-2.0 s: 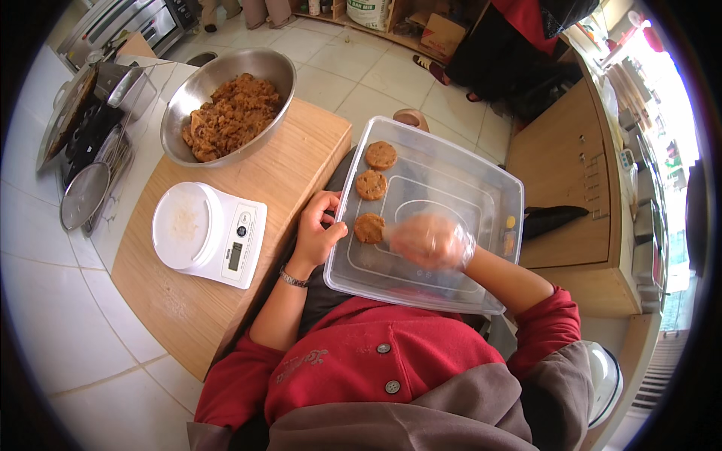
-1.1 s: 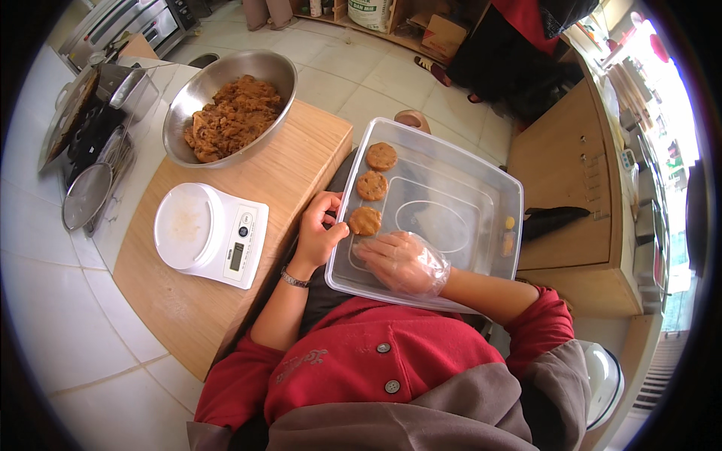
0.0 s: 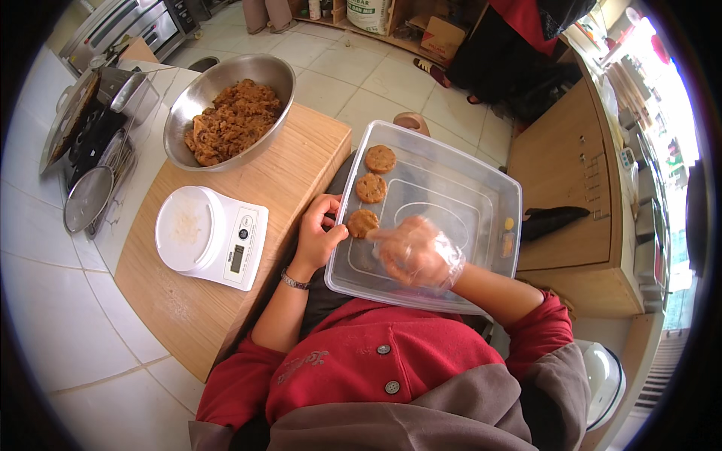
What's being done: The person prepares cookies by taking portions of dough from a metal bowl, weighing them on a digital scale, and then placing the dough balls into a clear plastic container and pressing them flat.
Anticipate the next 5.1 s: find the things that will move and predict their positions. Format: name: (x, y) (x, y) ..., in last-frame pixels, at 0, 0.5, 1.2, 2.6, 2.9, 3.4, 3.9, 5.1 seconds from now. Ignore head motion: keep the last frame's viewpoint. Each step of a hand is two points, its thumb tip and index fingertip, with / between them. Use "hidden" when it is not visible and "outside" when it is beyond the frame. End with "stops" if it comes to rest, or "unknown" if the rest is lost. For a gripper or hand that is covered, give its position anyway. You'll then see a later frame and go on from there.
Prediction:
clear plastic container: (425, 218) (427, 219) (427, 220) (428, 219) (422, 219) (393, 219) (387, 225) (393, 216)
left hand: (344, 229)/(341, 215) (344, 230)/(342, 216) (344, 230)/(341, 216) (345, 231)/(344, 213) (345, 233)/(344, 217) (362, 234)/(355, 221) stops
right hand: (389, 259)/(389, 250) (379, 270)/(372, 259) (388, 247)/(383, 220) (399, 201)/(401, 180) (417, 137)/(416, 122) (254, 140)/(227, 97) (245, 140)/(233, 115) (247, 101)/(238, 95)

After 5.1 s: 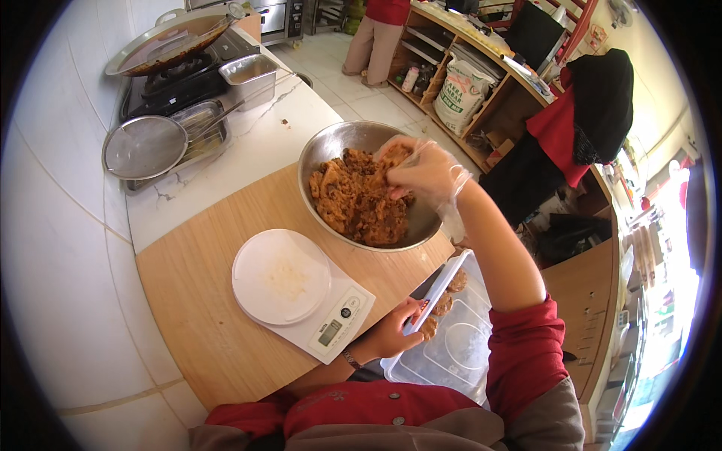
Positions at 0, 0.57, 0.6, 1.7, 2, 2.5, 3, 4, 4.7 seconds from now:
clear plastic container: (449, 329) (448, 329) (448, 329) (444, 343) (441, 350) stops
lump of cookie dough: (397, 180) (393, 175) (393, 172) (284, 270) (271, 269) stops
left hand: (421, 333)/(413, 324) (416, 332)/(416, 320) (416, 332)/(416, 320) (427, 333)/(423, 319) (431, 330)/(420, 319) (423, 331)/(420, 318) (424, 332)/(419, 320) (431, 337)/(432, 315) (423, 332)/(420, 319)
right hand: (390, 181)/(381, 167) (383, 169)/(386, 163) (384, 167)/(386, 162) (301, 279)/(274, 254) (320, 248)/(299, 213) (381, 210)/(375, 192) (392, 204)/(381, 199) (297, 271)/(284, 255) (396, 188)/(374, 176)

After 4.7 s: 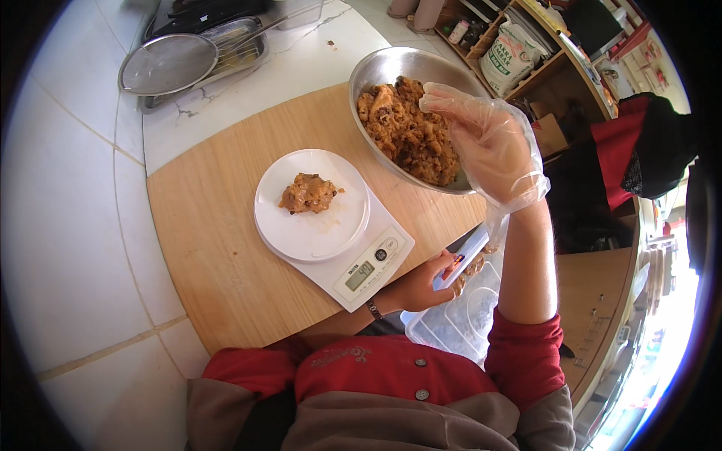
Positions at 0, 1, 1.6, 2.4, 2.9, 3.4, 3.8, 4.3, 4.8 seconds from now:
lump of cookie dough: (308, 194) (308, 194) (308, 194) (308, 194) (308, 194) (308, 194) (308, 194) (308, 194) (322, 183)
left hand: (447, 290)/(447, 276) (455, 293)/(461, 268) (449, 290)/(446, 278) (451, 290)/(448, 276) (454, 295)/(458, 269) (446, 290)/(444, 277) (446, 289)/(446, 277) stops
right hand: (457, 127)/(434, 108) (329, 208)/(322, 187) (443, 118)/(432, 101) (422, 110)/(416, 103) (329, 202)/(322, 191) (396, 136)/(375, 130) (441, 115)/(431, 104) (412, 113)/(403, 104) (321, 193)/(308, 172)

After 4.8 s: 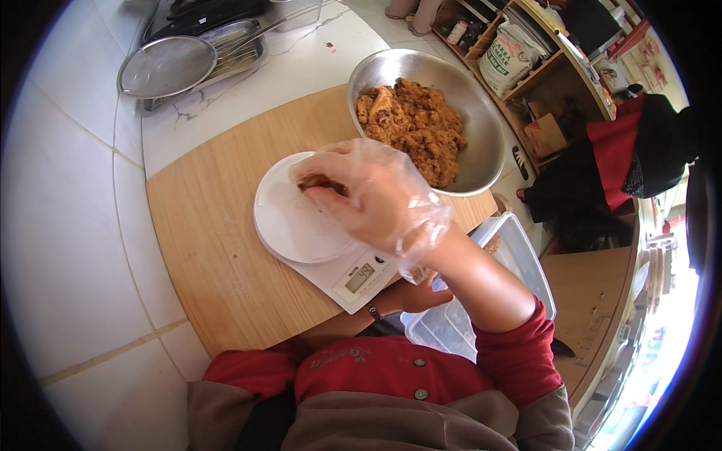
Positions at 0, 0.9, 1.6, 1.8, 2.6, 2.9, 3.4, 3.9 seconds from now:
clear plastic container: (465, 316) (487, 308) (483, 304) (483, 302) (493, 263) (494, 268) (489, 303) (486, 306)
lump of cookie dough: (322, 184) (482, 303) (432, 331) (432, 331) (432, 331) (432, 331) (432, 331) (418, 321)
left hand: (449, 295)/(451, 275) (440, 289)/(440, 275) (438, 281)/(439, 267) (444, 282)/(454, 255) (464, 298)/(471, 278) (462, 302)/(471, 281) (433, 283)/(437, 272) (429, 284)/(433, 267)
right hand: (321, 194)/(308, 174) (478, 321)/(477, 292) (463, 329)/(459, 317) (434, 271)/(427, 258) (258, 266)/(233, 257) (285, 294)/(249, 287) (459, 324)/(453, 316) (419, 336)/(404, 322)

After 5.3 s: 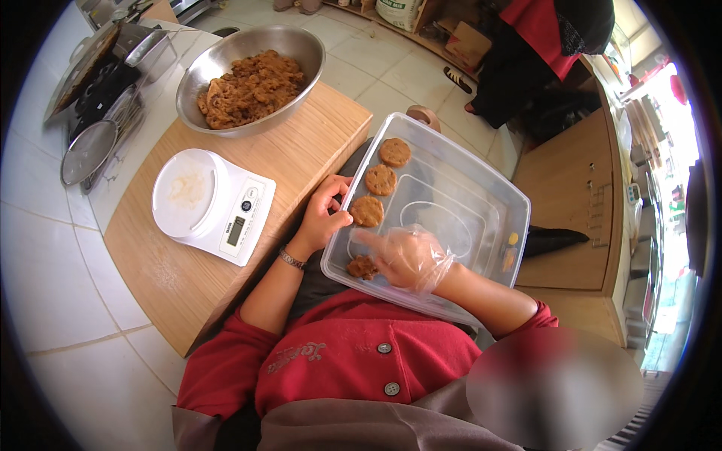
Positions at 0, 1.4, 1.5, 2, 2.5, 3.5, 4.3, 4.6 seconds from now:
lump of cookie dough: (362, 267) (429, 200) (428, 191) hidden hidden (410, 198) (419, 202) (424, 205)
left hand: (348, 218)/(348, 202) (348, 218)/(344, 204) (350, 217)/(349, 200) (336, 206)/(343, 182) (336, 205)/(345, 185) (347, 198)/(349, 181) (355, 196)/(354, 184) (357, 199)/(355, 184)
right hand: (380, 256)/(365, 232) (423, 217)/(427, 195) (423, 221)/(423, 186) (409, 206)/(430, 178) (399, 212)/(419, 183) (407, 209)/(413, 199) (415, 210)/(416, 202) (418, 214)/(421, 205)

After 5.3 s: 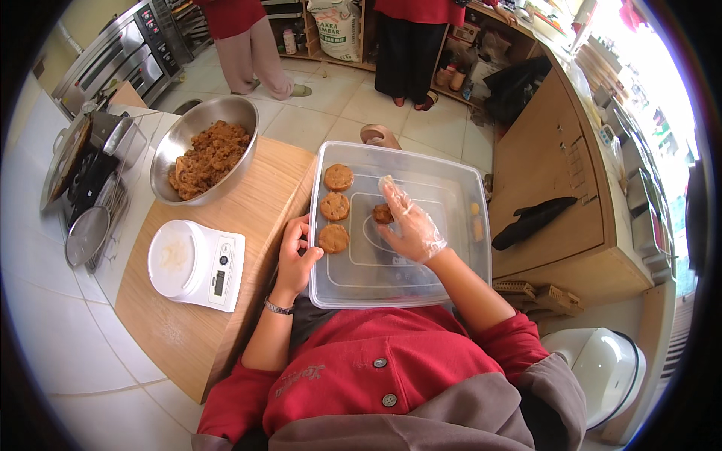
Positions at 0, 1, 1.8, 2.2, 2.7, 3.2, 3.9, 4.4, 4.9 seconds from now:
lump of cookie dough: (384, 213) (378, 219) (380, 219) (372, 207) (372, 233) (369, 242) (378, 243) (377, 231) (375, 231)
left hand: (318, 251)/(314, 238) (321, 249)/(315, 238) (317, 247)/(314, 236) (290, 250)/(294, 237) (297, 264)/(302, 250) (308, 260)/(308, 240) (306, 255)/(307, 230) stops
right hand: (382, 227)/(383, 189) (376, 235)/(379, 201) (377, 228)/(381, 221) (381, 214)/(381, 210) (374, 248)/(371, 227) (376, 254)/(366, 234) (381, 253)/(375, 237) (379, 237)/(373, 211) (383, 273)/(375, 224)

